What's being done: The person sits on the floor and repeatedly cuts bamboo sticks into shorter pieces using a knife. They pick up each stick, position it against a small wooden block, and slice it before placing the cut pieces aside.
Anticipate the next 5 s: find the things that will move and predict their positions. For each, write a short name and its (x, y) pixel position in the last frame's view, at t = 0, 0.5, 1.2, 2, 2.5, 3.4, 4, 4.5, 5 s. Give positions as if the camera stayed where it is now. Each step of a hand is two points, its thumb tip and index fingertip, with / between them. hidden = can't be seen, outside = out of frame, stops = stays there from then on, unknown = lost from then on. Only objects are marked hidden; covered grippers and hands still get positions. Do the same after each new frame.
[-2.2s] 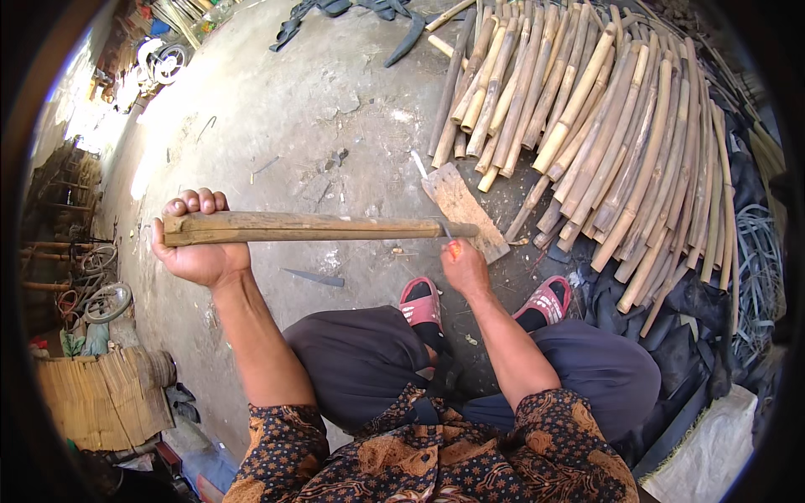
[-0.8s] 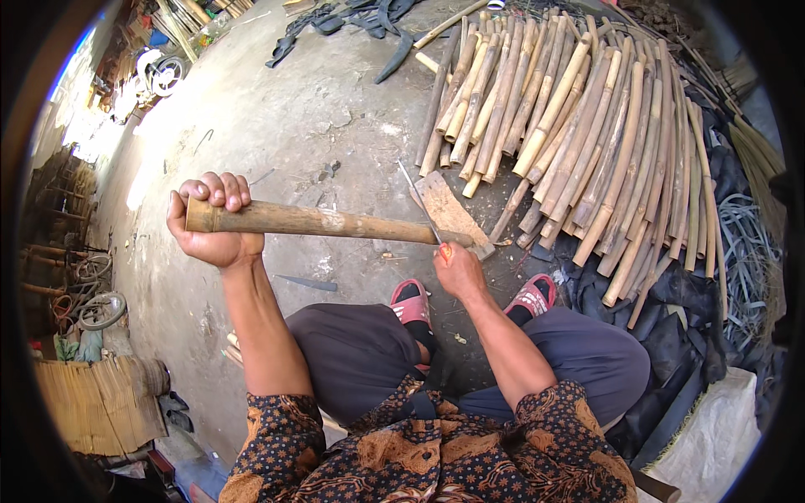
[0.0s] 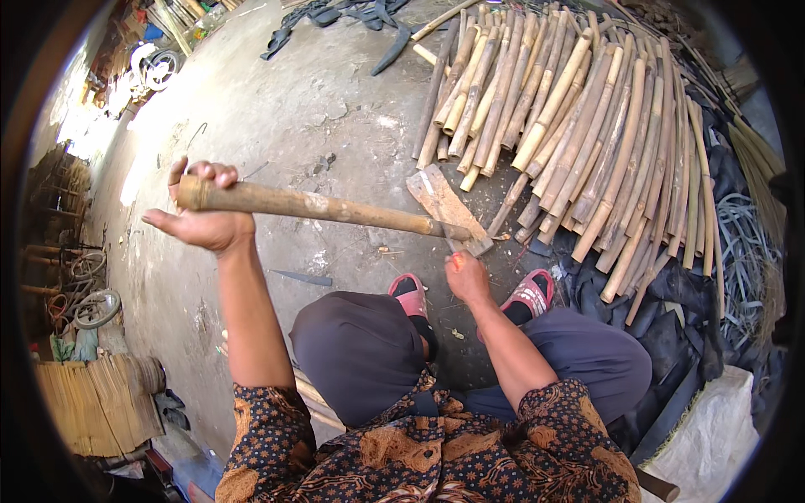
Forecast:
long knife with orange handle: (444, 226) (481, 245) (481, 235) (466, 237) (461, 232) (474, 179) (460, 234) (453, 221) (447, 183)
thick brown bamboo stick: (327, 209) (297, 179) (301, 363) hidden hidden (259, 333) stops
yellow and grey bamboo stick: hidden hidden hidden hidden (575, 129) (425, 172) (338, 238) (302, 284) (347, 193)
left hand: (157, 202)/(193, 167) (354, 186)/(349, 187) (313, 361)/(297, 366) (413, 199)/(405, 191) (558, 220)/(547, 204) (403, 124)/(380, 117) (376, 204)/(361, 216) (311, 282)/(305, 288) (372, 199)/(362, 202)
right hand: (454, 261)/(461, 263) (486, 273)/(492, 275) (488, 267)/(492, 274) (467, 274)/(474, 276) (462, 273)/(467, 270) (490, 229)/(499, 230) (477, 264)/(487, 266) (472, 257)/(480, 262) (450, 237)/(456, 237)

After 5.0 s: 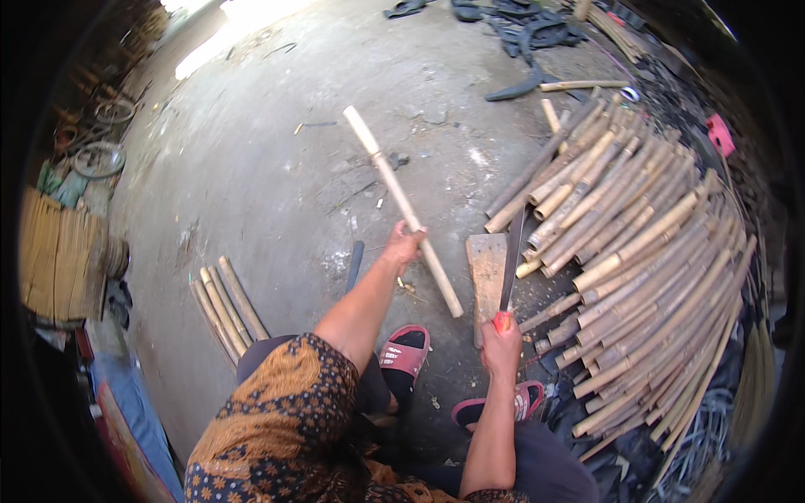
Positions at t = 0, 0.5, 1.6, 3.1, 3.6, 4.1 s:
long knife with orange handle: (511, 267) (535, 275) (414, 268) (487, 297) (476, 292) (467, 283)
yellow and grey bamboo stick: (405, 211) (522, 196) (468, 411) (502, 414) (508, 440) (515, 446)
left hand: (426, 232)/(413, 226) (451, 187)/(439, 170) (235, 296)/(330, 337) (230, 310)/(358, 371) (272, 330)/(382, 416) (272, 334)/(380, 414)
right hand: (484, 320)/(490, 323) (501, 327)/(512, 327) (412, 385)/(435, 370) (453, 365)/(464, 363) (467, 368)/(478, 366) (462, 377)/(472, 373)

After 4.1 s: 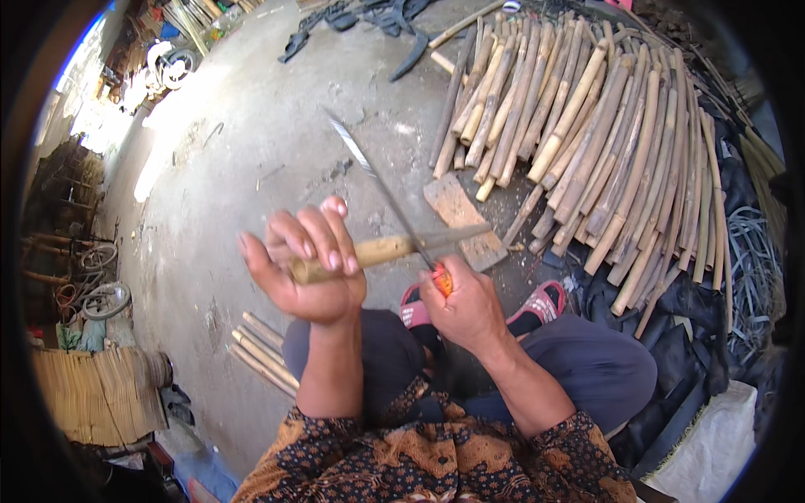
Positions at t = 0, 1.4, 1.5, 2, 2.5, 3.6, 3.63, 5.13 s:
long knife with orange handle: (390, 201) (392, 216) (377, 217) (493, 244) (501, 259) (499, 262) (497, 262) (493, 256)
yellow and grey bamboo stick: (400, 246) (395, 251) (395, 252) (391, 227) (282, 231) (274, 368) (274, 368) hidden
left hand: (235, 237)/(303, 262) (237, 212)/(302, 226) (236, 210)/(303, 224) (232, 188)/(278, 186) (200, 262)/(207, 266) (301, 348)/(303, 353) (300, 322)/(303, 325) (541, 176)/(545, 181)
right hand: (427, 274)/(441, 272) (423, 286)/(435, 280) (428, 283)/(442, 279) (486, 266)/(491, 268) (501, 277)/(506, 282) (499, 278)/(505, 284) (497, 280)/(505, 286) (492, 282)/(495, 287)

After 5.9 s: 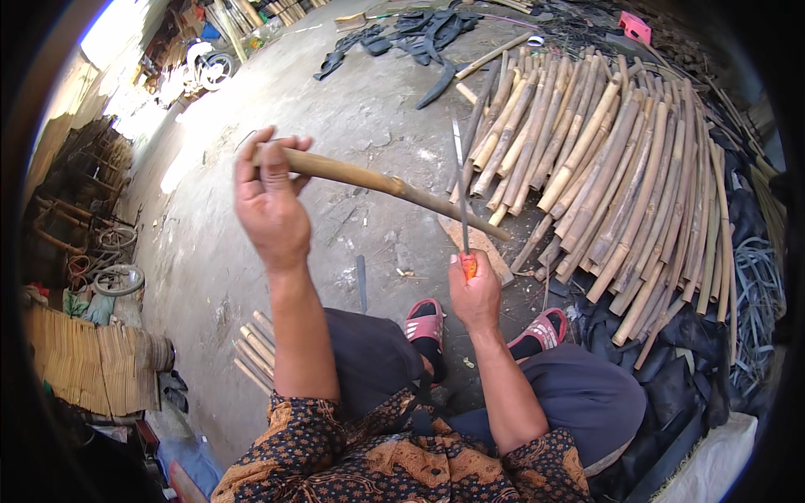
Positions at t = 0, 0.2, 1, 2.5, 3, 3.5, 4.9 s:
long knife with orange handle: (462, 201) (401, 201) (378, 213) (396, 209) (458, 227) (492, 282) (492, 268)
slim curved bamboo stick: (390, 186) (384, 209) (402, 236) (404, 235) (402, 221) (322, 256) hidden
left hand: (270, 148)/(274, 132) (282, 178)/(294, 164) (247, 209)/(300, 240) (227, 226)/(298, 251) (228, 207)/(295, 219) (212, 289)/(222, 300) (354, 244)/(347, 248)
right hand: (455, 259)/(464, 259) (414, 271)/(429, 265) (408, 294)/(422, 288) (423, 277)/(435, 278) (460, 276)/(470, 278) (494, 305)/(500, 309) (482, 304)/(491, 307)

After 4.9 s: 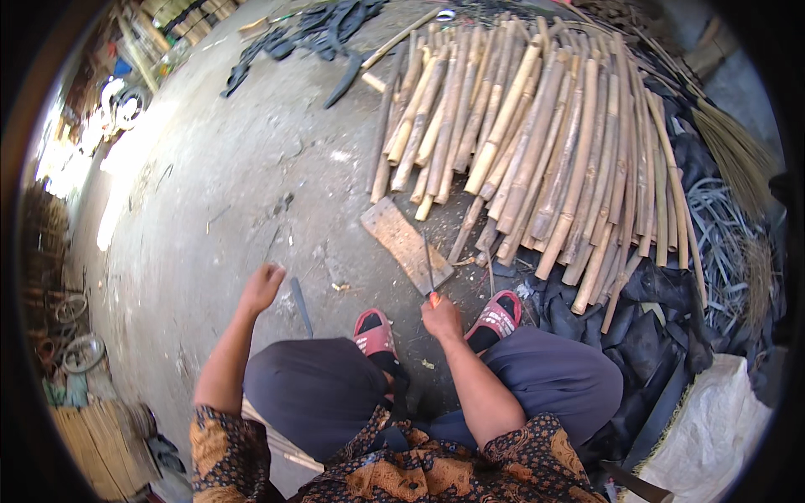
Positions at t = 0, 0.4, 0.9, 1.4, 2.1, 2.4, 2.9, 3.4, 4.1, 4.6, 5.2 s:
long knife with orange handle: (429, 264) (425, 274) (424, 264) (442, 282) (431, 266) (344, 251) (414, 257) (370, 251) (388, 248) (385, 245) (391, 243)
thick greyish bamboo stick: (533, 148) (533, 148) (514, 117) (457, 116) stops
slim tan bamboo stick: hidden hidden hidden (523, 144) (273, 251) (285, 258) (278, 266) (290, 266) (292, 261) (286, 259) (293, 250)
left hand: (282, 271)/(277, 277) (497, 214)/(476, 208) (482, 210)/(474, 184) (483, 227)/(475, 224) (136, 241)/(151, 236) (159, 248)/(176, 246) (157, 246)/(178, 274) (157, 245)/(187, 282) (154, 236)/(185, 249) (139, 253)/(179, 250) (148, 235)/(197, 236)
right hand: (427, 304)/(437, 304) (425, 306)/(434, 307) (423, 306)/(430, 308) (425, 301)/(430, 303) (425, 290)/(430, 295) (370, 300)/(381, 294) (410, 288)/(420, 294) (395, 298)/(401, 295) (403, 291)/(411, 289) stops

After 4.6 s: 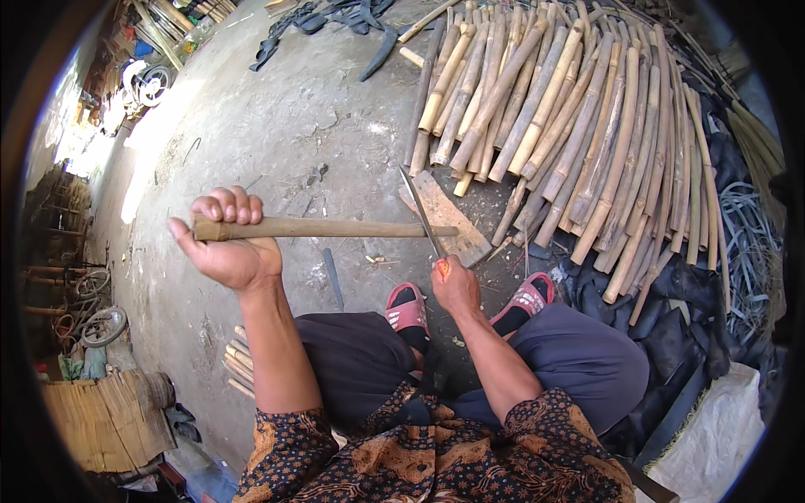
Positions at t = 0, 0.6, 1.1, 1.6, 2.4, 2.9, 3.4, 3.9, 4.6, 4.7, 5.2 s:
long knife with orange handle: (424, 219) (430, 217) (434, 216) (437, 217) (438, 236) (438, 223) (473, 247) (488, 258) (484, 241) (479, 253) (466, 235)
slim tan bamboo stick: (330, 228) (338, 220) (342, 203) (348, 197) (342, 218) (343, 225) (342, 209) (296, 244) (296, 381) (285, 377) hidden
left hand: (169, 222)/(214, 218) (179, 203)/(235, 203) (191, 169)/(244, 168) (190, 153)/(256, 154) (194, 188)/(223, 200) (187, 199)/(219, 213) (194, 189)/(237, 167) (305, 238)/(313, 239) (317, 392)/(314, 398) (301, 382)/(295, 390) (424, 195)/(417, 188)
right hand: (437, 266)/(448, 266) (442, 264)/(452, 267) (439, 260)/(449, 261) (446, 266)/(455, 267) (442, 262)/(449, 265) (443, 262)/(449, 264) (468, 270)/(476, 270) (488, 281)/(493, 284) (484, 276)/(489, 279) (482, 278)/(488, 280) (462, 276)/(469, 276)

